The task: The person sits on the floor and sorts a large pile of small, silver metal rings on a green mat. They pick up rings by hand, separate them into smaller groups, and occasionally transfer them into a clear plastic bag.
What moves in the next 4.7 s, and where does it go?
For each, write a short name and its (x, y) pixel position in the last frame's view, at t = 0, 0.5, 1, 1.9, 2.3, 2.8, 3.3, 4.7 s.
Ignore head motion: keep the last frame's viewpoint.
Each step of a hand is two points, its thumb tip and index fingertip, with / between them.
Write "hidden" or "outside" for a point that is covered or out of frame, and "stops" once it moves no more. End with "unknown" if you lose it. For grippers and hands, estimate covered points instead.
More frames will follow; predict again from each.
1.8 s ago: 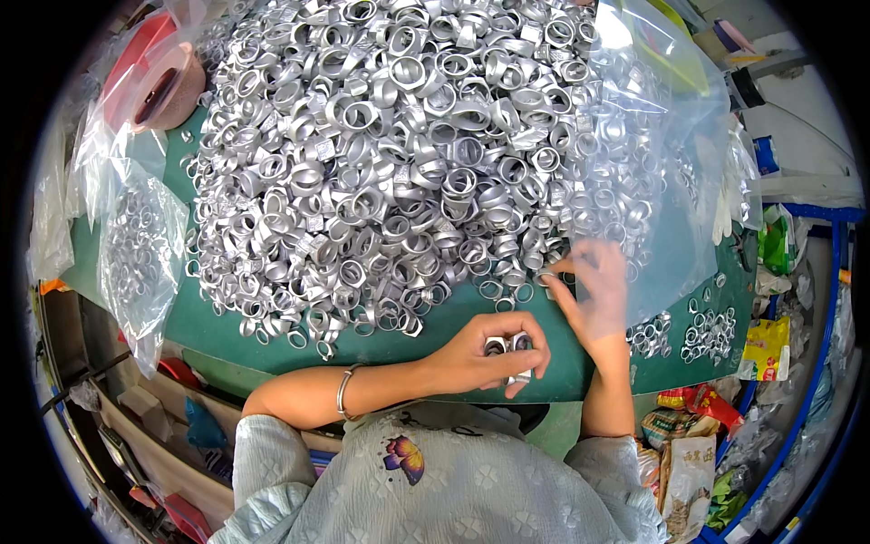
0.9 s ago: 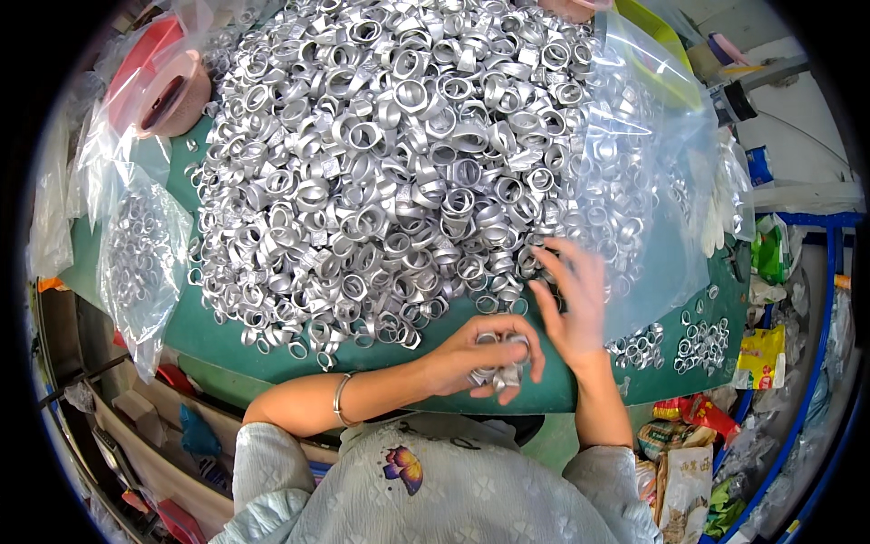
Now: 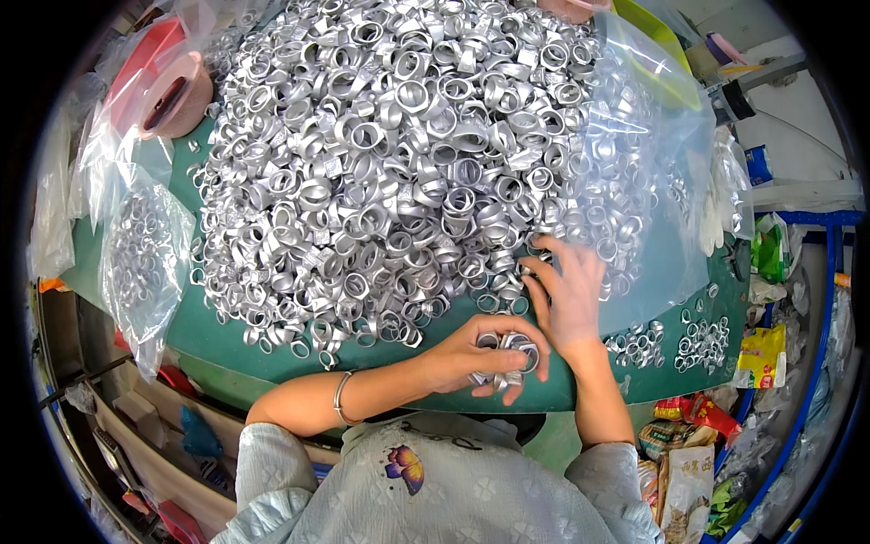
handful of silver rings: (506, 360) (505, 364) (499, 328) (506, 370) (496, 326) (493, 332) (510, 380) (504, 387)
silver ring: hidden hidden hidden (542, 288) (563, 303) (530, 329) hidden hidden
left hand: (525, 357)/(542, 354) (519, 344)/(549, 346) (523, 335)/(535, 305) (525, 364)/(549, 360) (518, 333)/(531, 304) (525, 341)/(528, 308) (513, 404)/(540, 389) (507, 414)/(525, 403)
right hand: (533, 278)/(534, 263) (527, 284)/(523, 257) (548, 326)/(556, 276) (548, 287)/(555, 274) (558, 302)/(554, 283) (524, 326)/(532, 319) (541, 298)/(547, 286) (546, 291)/(555, 284)

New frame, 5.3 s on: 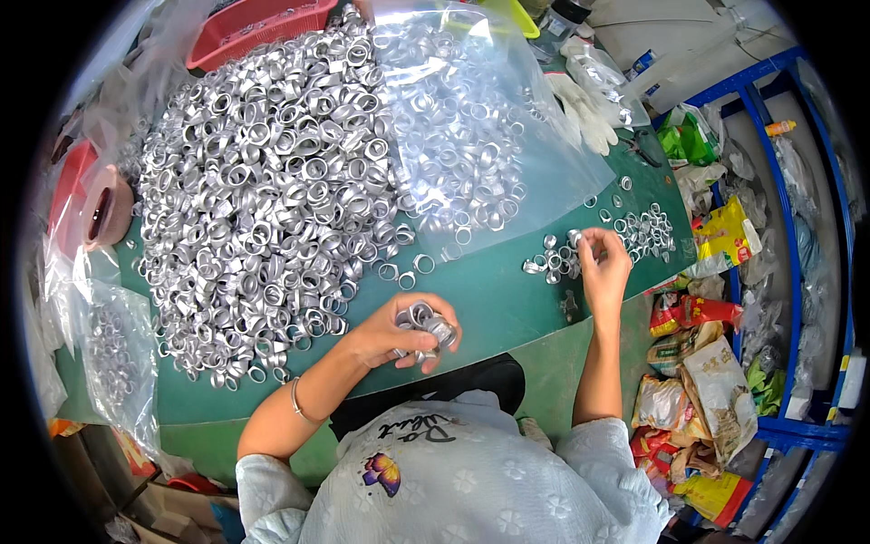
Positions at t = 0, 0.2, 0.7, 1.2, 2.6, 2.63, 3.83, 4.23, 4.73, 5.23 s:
handful of silver rings: (424, 330) (426, 324) (417, 368) (407, 353) (412, 328) (412, 328) (352, 339) (232, 431) (199, 429) (103, 360)
large clear bag of rings: (476, 132) (476, 132) (479, 126) (454, 137) stops
left hand: (431, 341)/(450, 325) (436, 333)/(453, 314) (407, 359)/(430, 332) (419, 340)/(427, 321) (371, 340)/(382, 286) (367, 343)/(376, 287) (312, 308)/(330, 301) (206, 426)/(206, 416) (180, 428)/(175, 416) (95, 383)/(97, 360)
right hand: (584, 241)/(586, 237) (571, 239)/(571, 235) (449, 260)/(450, 229) (528, 235)/(538, 220) (455, 293)/(419, 280) (455, 293)/(421, 280) (366, 395)/(351, 361) (249, 380)/(224, 377) (145, 352)/(144, 349) (110, 381)/(103, 374)

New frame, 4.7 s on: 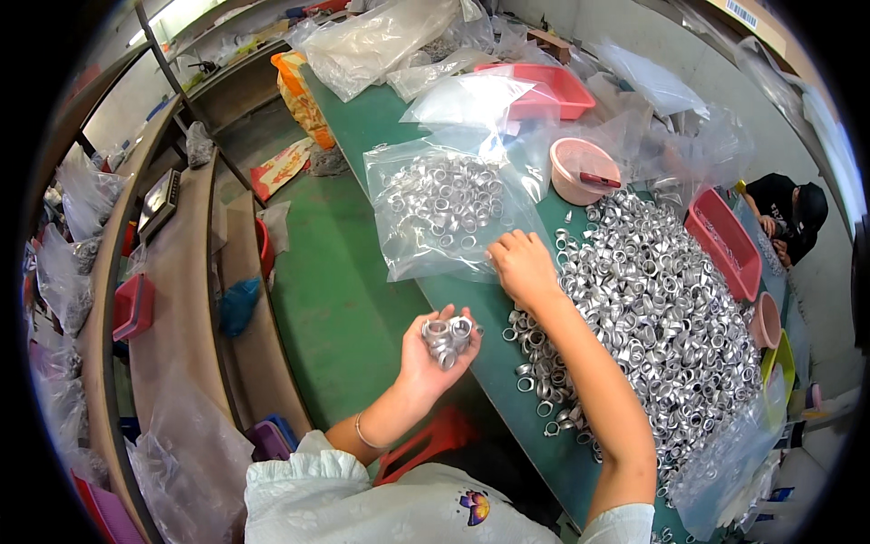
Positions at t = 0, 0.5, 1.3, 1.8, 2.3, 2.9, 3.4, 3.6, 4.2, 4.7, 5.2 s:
handful of silver rings: (446, 339) (463, 190) hidden hidden hidden hidden hidden hidden hidden hidden hidden
small clear bag of rings: (449, 207) (454, 196) (475, 220) stops
left hand: (437, 312)/(449, 306) (441, 179)/(452, 175) (600, 474)/(624, 448) (601, 482)/(630, 472) (586, 481)/(612, 475) (604, 507)/(600, 513) (606, 494)/(604, 509) (599, 511)/(604, 511) (604, 502)/(608, 509) (611, 495)/(608, 504) (606, 488)/(609, 498)
right hand: (498, 259)/(497, 255) (507, 239)/(507, 225) (643, 435)/(673, 413) (613, 502)/(632, 485) (647, 503)/(651, 495) (633, 509)/(648, 504) (615, 510)/(634, 502) (619, 504)/(635, 497) (634, 483)/(642, 482) (620, 500)/(628, 496) (636, 486)/(643, 486)

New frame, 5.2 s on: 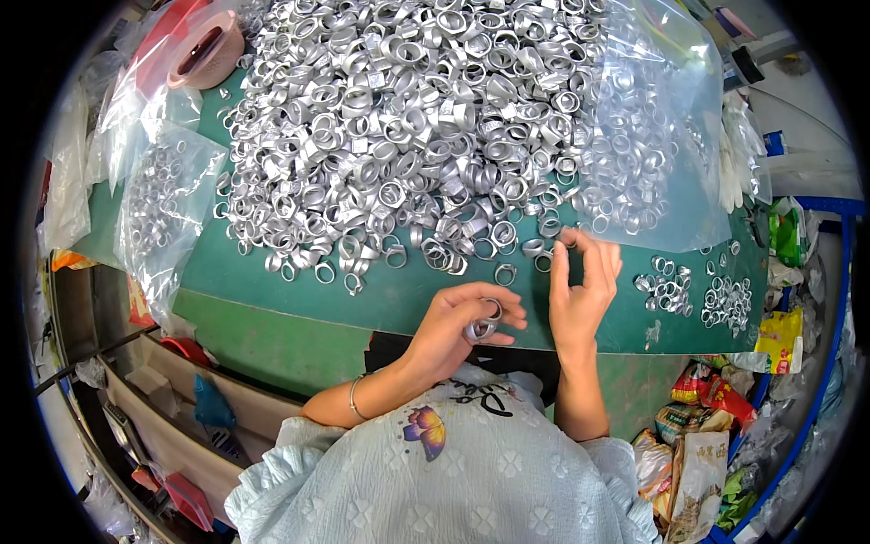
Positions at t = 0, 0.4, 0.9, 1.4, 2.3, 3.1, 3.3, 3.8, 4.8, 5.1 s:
small handful of silver rings: (483, 321) (477, 336) (476, 329) (478, 313) (470, 324) (463, 323) (471, 326) (488, 311) (467, 301) (472, 308)
silver ring: (533, 248) (524, 251) (543, 262) (510, 290) hidden hidden hidden hidden hidden hidden
silver ring: hidden hidden hidden hidden (557, 278) (566, 265) (579, 272) (607, 270) stops
silver ring: hidden hidden hidden hidden (549, 266) (549, 266) (549, 266) (546, 300) (602, 297) (597, 297)
left hand: (495, 289)/(516, 297) (494, 296)/(508, 317) (494, 293)/(512, 292) (516, 308)/(512, 271) (489, 277)/(508, 286) (469, 282)/(493, 286) (484, 287)/(507, 292) (517, 310)/(528, 296) (495, 297)/(504, 296) (502, 303)/(509, 307)
right hand: (552, 248)/(560, 241) (526, 257)/(530, 248) (532, 276)/(538, 265) (527, 270)/(525, 273) (564, 274)/(548, 286) (567, 276)/(570, 256) (579, 284)/(587, 263) (542, 312)/(566, 279) (600, 299)/(612, 290) (586, 300)/(610, 278)

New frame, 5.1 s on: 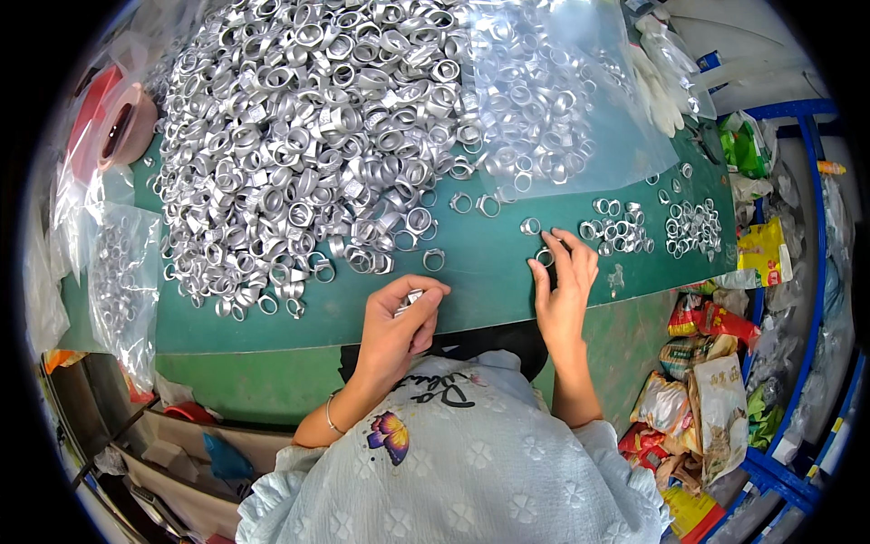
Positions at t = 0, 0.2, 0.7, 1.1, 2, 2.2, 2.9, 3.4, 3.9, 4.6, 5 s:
small handful of silver rings: (408, 302) (412, 307) (428, 307) (453, 313) (425, 319) (429, 317) (441, 299) (434, 317) (431, 328) (439, 338) (417, 346)
silver ring: (530, 226) (530, 226) (530, 226) (530, 226) (551, 225) (580, 229) hidden hidden hidden hidden hidden
silver ring: (544, 257) (541, 245) (540, 247) (483, 304) hidden hidden hidden hidden hidden hidden hidden
silver ring: (461, 203) (461, 203) (461, 203) (461, 203) (461, 203) (461, 203) (461, 203) (474, 255) hidden hidden hidden
silver ring: (488, 205) (488, 205) (488, 205) (488, 205) (488, 205) (488, 205) (488, 205) (488, 205) (505, 229) hidden hidden
silver ring: hidden hidden hidden hidden hidden hidden hidden hidden (434, 259) (434, 259) (459, 248)
left hand: (436, 290)/(446, 291) (443, 297)/(450, 298) (460, 305)/(465, 285) (488, 315)/(486, 269) (449, 298)/(454, 301) (449, 299)/(453, 299) (464, 295)/(468, 264) (440, 281)/(459, 268) (434, 294)/(446, 306) (429, 282)/(460, 317) (419, 306)/(440, 321)
right hand: (533, 263)/(551, 234) (539, 259)/(559, 234) (539, 252)/(543, 241) (500, 292)/(490, 277) (547, 235)/(557, 218) (571, 241)/(584, 223) (487, 287)/(490, 277) (475, 270)/(474, 241) (509, 242)/(516, 222) (546, 248)/(553, 216) (466, 254)/(471, 239)

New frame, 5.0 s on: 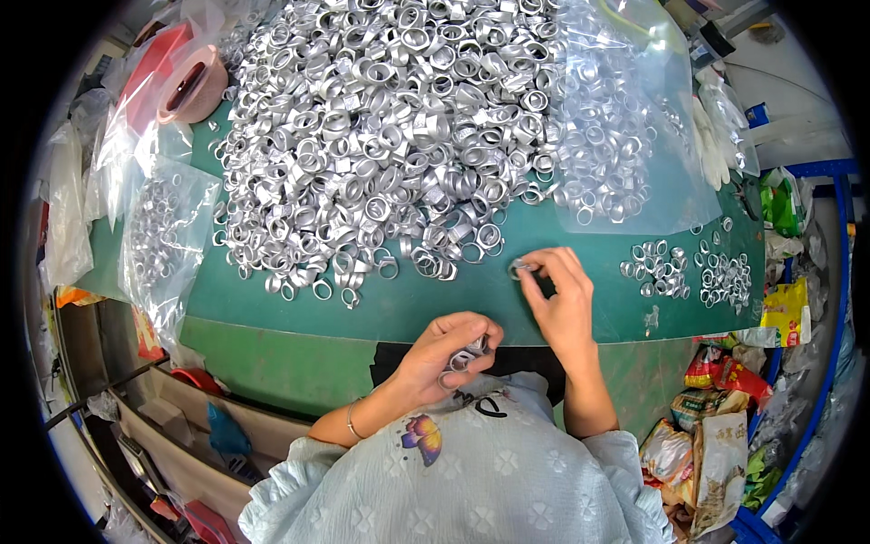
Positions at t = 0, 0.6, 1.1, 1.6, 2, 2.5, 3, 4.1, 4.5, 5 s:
small handful of silver rings: (468, 354) (451, 325) (464, 329) (482, 349) (493, 352) (489, 353) (495, 356) (494, 350) (498, 347) (470, 341)
silver ring: hidden (695, 229) (697, 233) (658, 272) (674, 269) (730, 199) (720, 201) (720, 201) (720, 201) hidden
left hand: (477, 316)/(493, 333) (454, 285)/(473, 286) (467, 298)/(483, 298) (490, 320)/(508, 318) (506, 314)/(514, 333) (503, 320)/(510, 332) (507, 324)/(515, 338) (505, 316)/(513, 329) (509, 318)/(522, 316) (481, 306)/(500, 317)
right hand: (524, 274)/(531, 262) (694, 256)/(708, 248) (699, 235)/(704, 234) (658, 271)/(669, 268) (676, 272)/(680, 268) (729, 198)/(731, 198) (713, 224)/(722, 210) (716, 248)/(719, 242) (655, 270)/(658, 259) (498, 247)/(499, 191)

